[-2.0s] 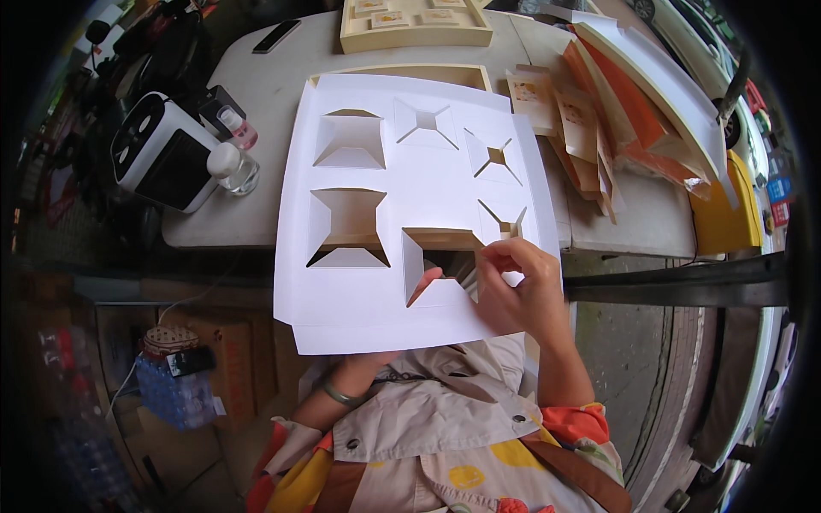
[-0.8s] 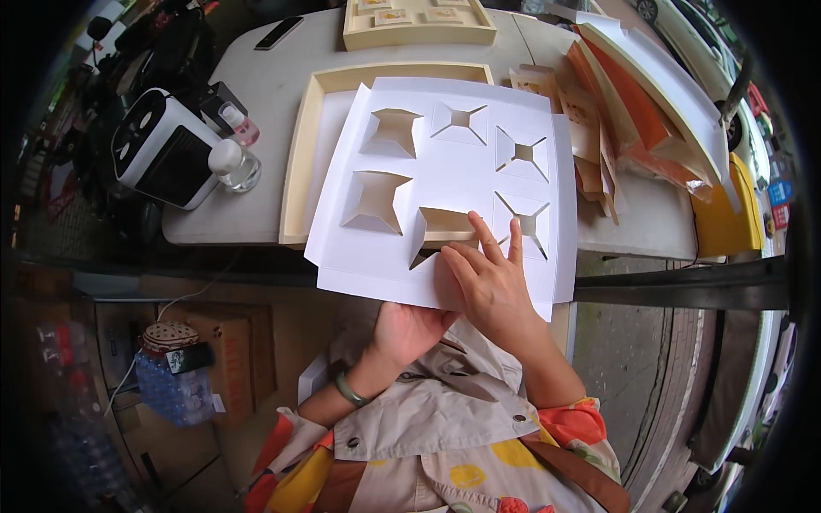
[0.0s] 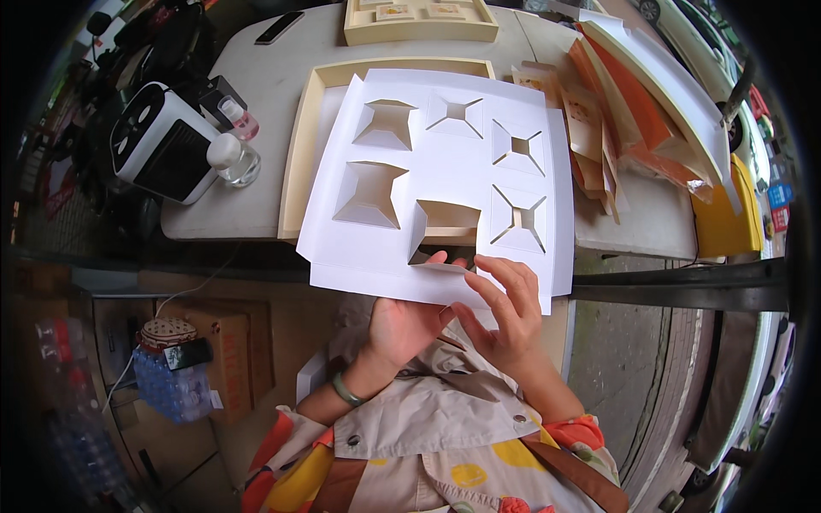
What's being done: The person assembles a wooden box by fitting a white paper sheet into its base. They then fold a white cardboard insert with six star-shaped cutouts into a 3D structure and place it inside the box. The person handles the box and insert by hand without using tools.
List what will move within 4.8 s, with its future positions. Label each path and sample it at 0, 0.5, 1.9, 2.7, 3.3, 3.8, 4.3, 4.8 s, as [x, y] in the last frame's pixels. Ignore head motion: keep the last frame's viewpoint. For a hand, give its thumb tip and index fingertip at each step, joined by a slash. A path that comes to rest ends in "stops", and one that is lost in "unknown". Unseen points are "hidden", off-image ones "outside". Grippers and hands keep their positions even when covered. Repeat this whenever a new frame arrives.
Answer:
left hand: [399, 268]/[441, 255] [418, 315]/[422, 272] [374, 272]/[388, 286] [399, 286]/[416, 279] [380, 285]/[380, 248] [291, 246]/[354, 231] [382, 323]/[406, 272] [402, 317]/[409, 269]
right hand: [460, 305]/[468, 280] [473, 325]/[473, 280] [524, 284]/[507, 296] [507, 295]/[502, 291] [510, 293]/[510, 273] [517, 296]/[515, 264] [495, 309]/[490, 274] [489, 312]/[491, 265]

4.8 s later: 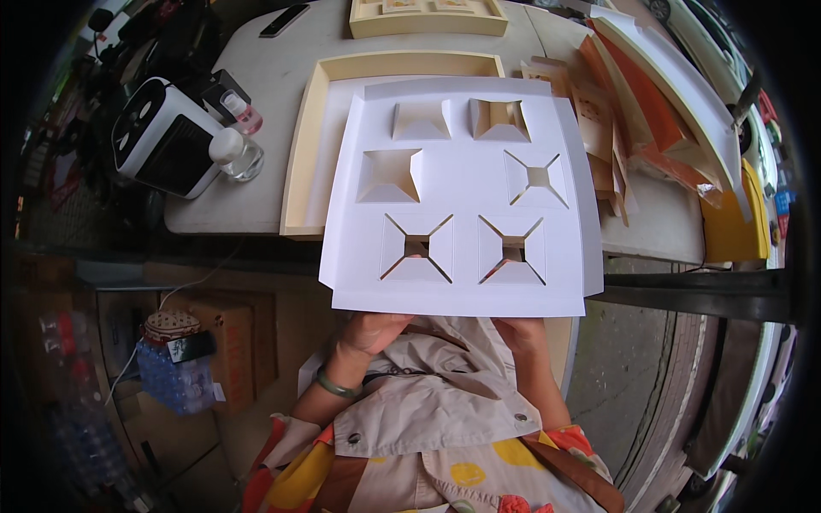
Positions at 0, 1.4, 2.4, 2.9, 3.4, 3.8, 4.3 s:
white cardboard insert with six cutouts: [462, 182] [446, 183] [445, 181] [440, 183] [443, 179] [438, 174] [437, 170]
left hand: [404, 316]/[413, 268] [422, 277]/[426, 278] [388, 271]/[392, 290] [341, 266]/[361, 298] [316, 262]/[345, 294] [376, 272]/[404, 287] [381, 281]/[392, 257]
right hand: [493, 313]/[497, 265] [444, 280]/[441, 295] [518, 267]/[511, 288] [553, 272]/[532, 290] [555, 269]/[538, 291] [513, 280]/[488, 278] [493, 286]/[488, 255]

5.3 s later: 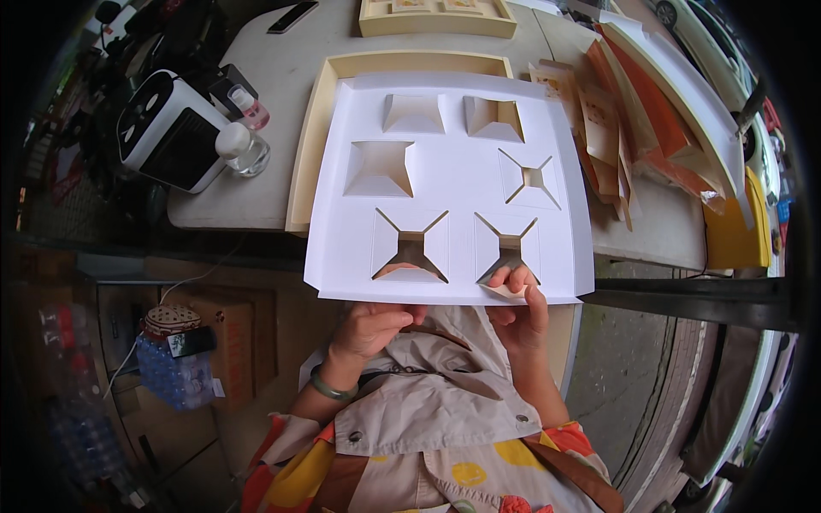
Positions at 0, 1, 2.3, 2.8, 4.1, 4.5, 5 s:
white cardboard insert with six cutouts: [457, 178] [451, 198] [443, 190] [449, 194] [438, 177] [441, 186] [445, 180]
left hand: [397, 302]/[413, 268] [367, 258]/[382, 275] [403, 320]/[415, 297] [413, 322]/[424, 304] [385, 298]/[393, 258] [394, 309]/[412, 247] [425, 300]/[432, 254]
right hand: [533, 286]/[516, 289] [550, 301]/[533, 299] [456, 264]/[466, 255] [470, 263]/[473, 256] [478, 226]/[471, 210] [474, 282]/[483, 262] [455, 287]/[448, 245]

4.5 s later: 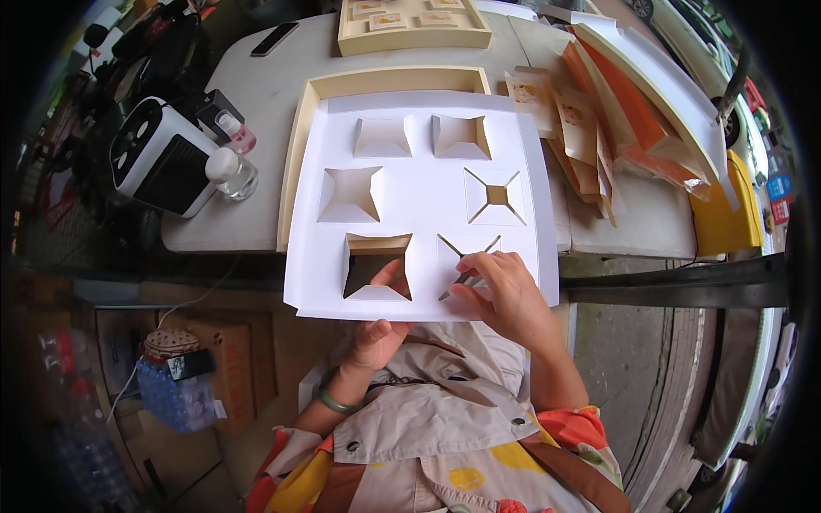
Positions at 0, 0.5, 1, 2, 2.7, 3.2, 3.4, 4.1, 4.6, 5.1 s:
white cardboard insert with six cutouts: [422, 200] [425, 194] [420, 200] [407, 215] [416, 215] [416, 207] [414, 208] [415, 197] [411, 191] [407, 197]
left hand: [383, 321]/[398, 261] [414, 311]/[419, 266] [412, 323]/[414, 267] [401, 271]/[426, 242] [401, 304]/[440, 303] [397, 290]/[428, 289] [399, 285]/[426, 286] [417, 286]/[452, 282] [412, 277]/[440, 268] [393, 276]/[421, 264]
right hand: [460, 290]/[467, 270] [442, 296]/[432, 256] [484, 253]/[480, 233] [471, 268]/[456, 250] [488, 298]/[477, 289] [499, 321]/[507, 279] [501, 319]/[507, 274] [533, 276]/[532, 265] [523, 278]/[518, 264] [515, 306]/[520, 263]

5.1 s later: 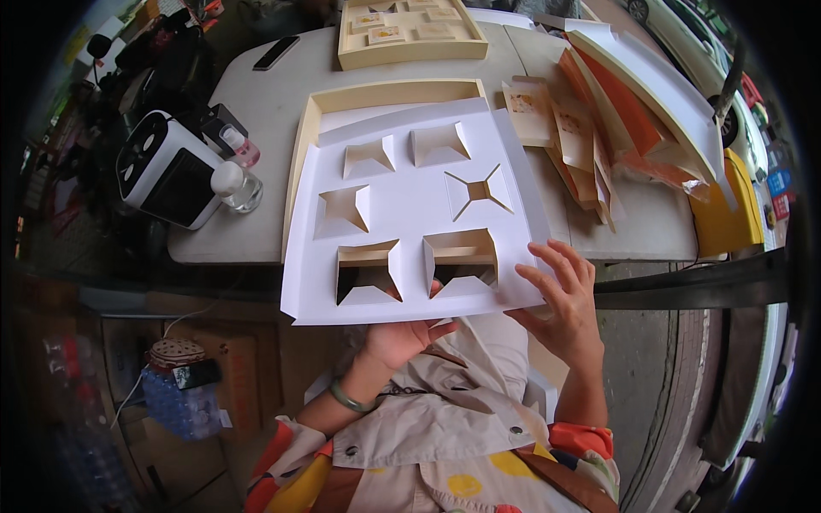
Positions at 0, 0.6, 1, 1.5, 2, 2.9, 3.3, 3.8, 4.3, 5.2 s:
white cardboard insert with six cutouts: [408, 209] [411, 204] [411, 204] [411, 219] [406, 239] [444, 195] [440, 196] [431, 200] [432, 200] [424, 191]
left hand: [395, 286]/[423, 274] [389, 287]/[417, 274] [420, 324]/[435, 286] [399, 332]/[418, 313] [405, 361]/[423, 341] [364, 317]/[379, 296] [395, 301]/[403, 289] [376, 284]/[389, 282] [347, 278]/[363, 306] [405, 305]/[427, 274]
right hand: [515, 313]/[519, 271] [511, 283]/[510, 270] [495, 303]/[500, 274] [544, 219]/[526, 223] [536, 228]/[511, 235] [454, 306]/[445, 287] [462, 287]/[457, 280] [508, 269]/[486, 279] [531, 271]/[509, 298] [437, 305]/[448, 256]

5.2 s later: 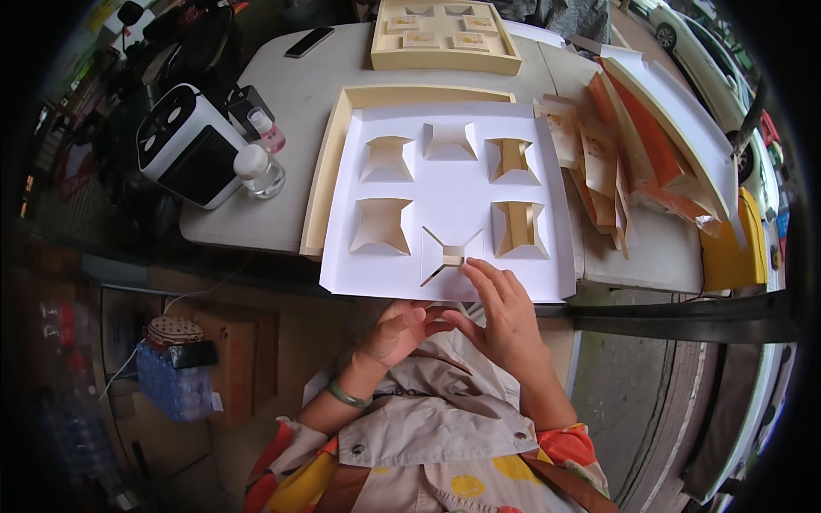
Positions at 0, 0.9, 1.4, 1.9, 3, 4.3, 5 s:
white cardboard insert with six cutouts: [450, 199] [447, 203] [454, 201] [460, 211] [463, 212] [450, 198] [450, 195]
left hand: [420, 310]/[444, 281] [420, 309]/[445, 285] [418, 308]/[437, 285] [428, 320]/[437, 300] [432, 347]/[442, 288] [409, 320]/[423, 276] [422, 327]/[442, 285]
right hand: [452, 313]/[469, 266] [455, 324]/[460, 313] [436, 300]/[452, 288] [441, 300]/[427, 271] [470, 249]/[481, 245] [501, 320]/[500, 286] [505, 295]/[504, 275]

